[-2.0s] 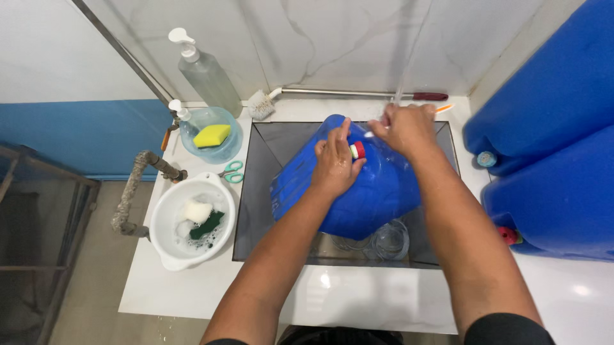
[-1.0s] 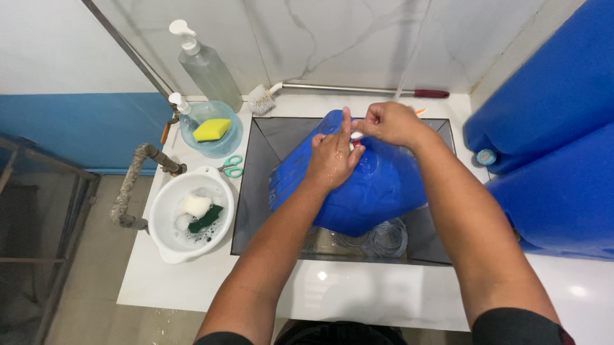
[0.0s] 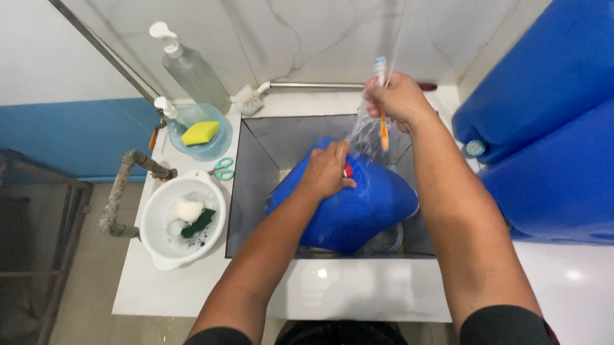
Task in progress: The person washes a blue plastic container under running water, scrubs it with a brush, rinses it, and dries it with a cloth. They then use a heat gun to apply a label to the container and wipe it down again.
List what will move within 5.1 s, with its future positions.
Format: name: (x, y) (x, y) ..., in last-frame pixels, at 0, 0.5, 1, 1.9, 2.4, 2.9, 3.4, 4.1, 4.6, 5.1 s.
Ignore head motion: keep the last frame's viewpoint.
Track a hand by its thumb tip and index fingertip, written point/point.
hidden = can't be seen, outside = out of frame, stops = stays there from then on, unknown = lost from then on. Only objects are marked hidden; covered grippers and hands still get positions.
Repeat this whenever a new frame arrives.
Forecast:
blue plastic jerrycan: (345, 199) (346, 201) (335, 199) (346, 183) (337, 176) (348, 175) (337, 182) (332, 193) (320, 219) (345, 180)
orange and white toothbrush: (382, 103) (383, 96) (416, 112) (376, 139) (378, 126) (365, 114) (339, 97) (189, 167) stops
white sponge: (189, 211) (189, 211) (189, 211) (189, 211) (189, 211) (189, 211) (189, 211) (180, 208) (213, 157) (363, 114)
red screw lid with white seal: (414, 203) (414, 201) (413, 193) (287, 163) (270, 176) (296, 154) (290, 143) (276, 184) (272, 186) (362, 126)
left hand: (355, 185)/(347, 151) (357, 171)/(334, 139) (304, 179)/(302, 166) (352, 169)/(343, 134) (319, 152)/(313, 132) (364, 165)/(355, 143) (349, 176)/(334, 157) (336, 207)/(323, 180) (330, 202)/(323, 182) (342, 169)/(334, 153)
right hand: (368, 83)/(366, 89) (375, 80)/(375, 76) (396, 108)/(396, 110) (351, 111)/(350, 118) (347, 121)/(360, 116) (350, 102)/(348, 98) (335, 106)/(334, 93) (203, 212)/(199, 198) (228, 159)/(232, 161) (370, 118)/(371, 108)

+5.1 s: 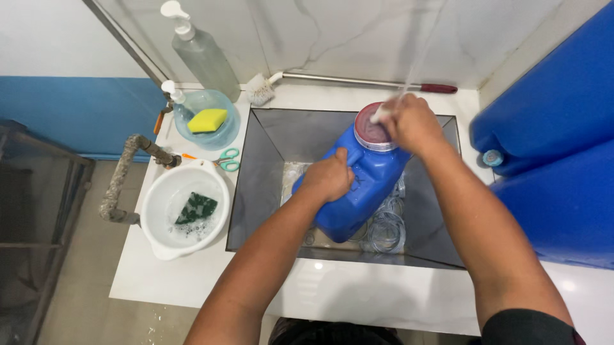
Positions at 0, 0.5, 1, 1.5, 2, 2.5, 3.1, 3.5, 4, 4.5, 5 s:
blue plastic jerrycan: (353, 182) (353, 180) (348, 176) (355, 183) (332, 188) (303, 197) (290, 207) (356, 187) (355, 192) (364, 174) (374, 174)
white sponge: (380, 115) (347, 134) (359, 134) (371, 134) (367, 183) (305, 174) (400, 175) (383, 150) (366, 125) (351, 118) (371, 145)
red screw lid with white seal: (376, 127) (387, 121) (365, 123) (301, 163) (302, 238) (254, 288) (250, 317) (291, 256) (313, 208) (376, 107) (405, 133)
left hand: (351, 170)/(343, 153) (355, 166)/(342, 158) (343, 169)/(327, 148) (372, 163)/(356, 128) (306, 162)/(273, 143) (221, 203)/(224, 187) (204, 248)/(218, 223) (341, 194)/(310, 136) (375, 171)/(360, 154) (356, 178)/(347, 139) (361, 176)/(364, 144)
right hand: (385, 119)/(387, 107) (363, 144)/(352, 135) (388, 119)/(388, 118) (378, 128)/(380, 126) (357, 189)/(364, 182) (309, 203)/(300, 181) (389, 171)/(401, 152) (349, 109)/(335, 117) (368, 135)/(365, 116) (354, 125)/(347, 113) (419, 102)/(420, 108)

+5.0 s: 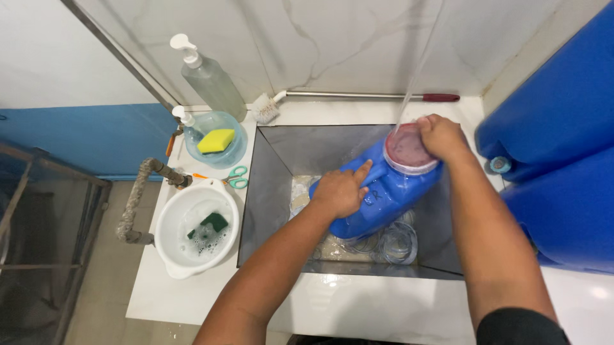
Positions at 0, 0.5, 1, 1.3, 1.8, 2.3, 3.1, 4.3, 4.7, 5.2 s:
blue plastic jerrycan: (379, 190) (369, 201) (354, 194) (349, 192) (354, 202) (352, 204) (377, 194) (362, 207) (367, 202) (385, 203)
white sponge: (374, 161) (391, 180) (375, 144) (362, 116) (212, 212) stops
red screw lid with white seal: (411, 149) (343, 148) (289, 190) (283, 190) (278, 228) (284, 196) (386, 131) (321, 171) (286, 261) (257, 281)
left hand: (366, 191)/(368, 161) (387, 227)/(397, 185) (343, 147)/(334, 137) (347, 159)/(340, 149) (344, 198)/(339, 175) (350, 170)/(342, 155) (387, 150)/(396, 127) (310, 205)/(300, 154) (291, 280)/(284, 234) (375, 168)/(375, 155)
right hand: (422, 118)/(424, 124) (386, 184)/(393, 171) (373, 119)/(378, 123) (358, 119)/(355, 118) (257, 182)/(248, 170) (368, 151)/(375, 148) (380, 166)/(389, 168) (344, 194)/(357, 184) (362, 183)/(375, 171) (387, 170)/(401, 170)

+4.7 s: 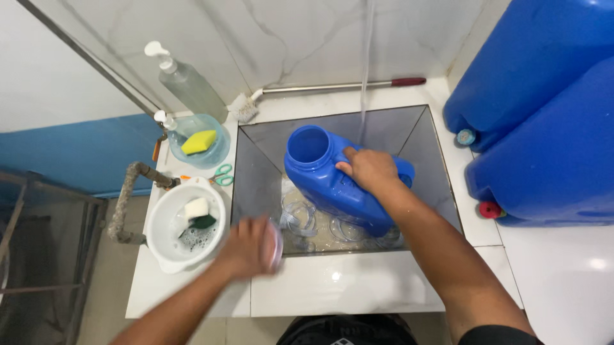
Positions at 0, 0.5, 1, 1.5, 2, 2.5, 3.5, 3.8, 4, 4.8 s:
blue plastic jerrycan: (345, 184) (363, 183) (365, 181) (379, 188) (425, 200) (446, 193) (335, 183) (344, 179) (345, 180) (348, 90)
red screw lid with white seal: (272, 246) (243, 275) stops
left hand: (280, 265)/(271, 224) (348, 150)/(347, 138) (365, 143)/(361, 143) (379, 146)/(378, 117) (342, 120)/(340, 105) (410, 111)/(415, 92) (366, 179)/(343, 157) (341, 190)/(351, 175) (333, 179)/(325, 159) (169, 174)/(187, 161)
right hand: (338, 166)/(350, 155) (361, 152)/(376, 151) (356, 157)/(371, 153) (396, 170)/(414, 165) (507, 248)/(494, 241) (479, 254)/(472, 254) (348, 80)/(345, 79) (357, 164)/(347, 145) (349, 175)/(357, 152) (397, 104)/(384, 112)

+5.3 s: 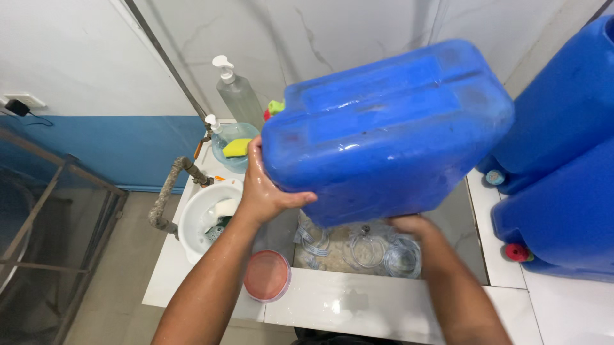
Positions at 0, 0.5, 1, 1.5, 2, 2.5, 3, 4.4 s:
blue plastic jerrycan: (384, 134) (386, 168) (390, 178) (392, 185) (395, 193) (394, 193) (393, 193) (379, 192)
left hand: (316, 199)/(272, 134) (385, 197)/(363, 137) (400, 200)/(390, 138) (397, 210)/(397, 150) (397, 212)/(393, 151) (393, 216)/(391, 153) (390, 217)/(387, 156) (363, 198)/(317, 162)
right hand: (379, 214)/(379, 211) (416, 105)/(408, 102) (397, 118)/(394, 109) (395, 127)/(397, 121) (387, 121)/(389, 126) (390, 142)/(383, 134) (386, 138)/(380, 128) (406, 110)/(400, 106)

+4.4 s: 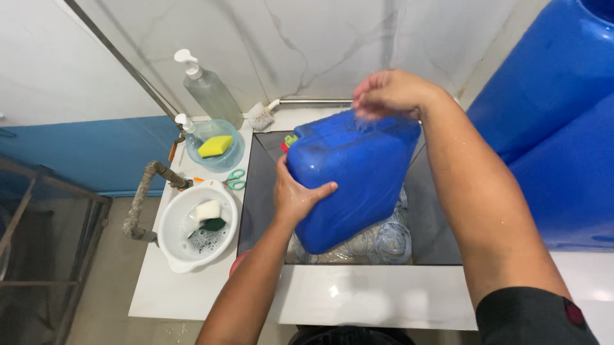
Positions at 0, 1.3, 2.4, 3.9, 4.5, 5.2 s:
blue plastic jerrycan: (350, 177) (357, 222) (366, 214) (372, 216) (369, 184) (350, 187)
grey scrub brush with black bristles: hidden (299, 187) (335, 189) (379, 137) (352, 137) (376, 138)
left hand: (335, 185)/(287, 153) (356, 260)/(344, 209) (327, 192)/(328, 191) (334, 250)/(324, 195) (357, 197)/(322, 156) (341, 215)/(307, 178)
right hand: (371, 91)/(364, 87) (340, 156)/(347, 147) (372, 221)/(377, 189) (370, 131)/(385, 113) (351, 147)/(357, 110) (366, 146)/(374, 114)

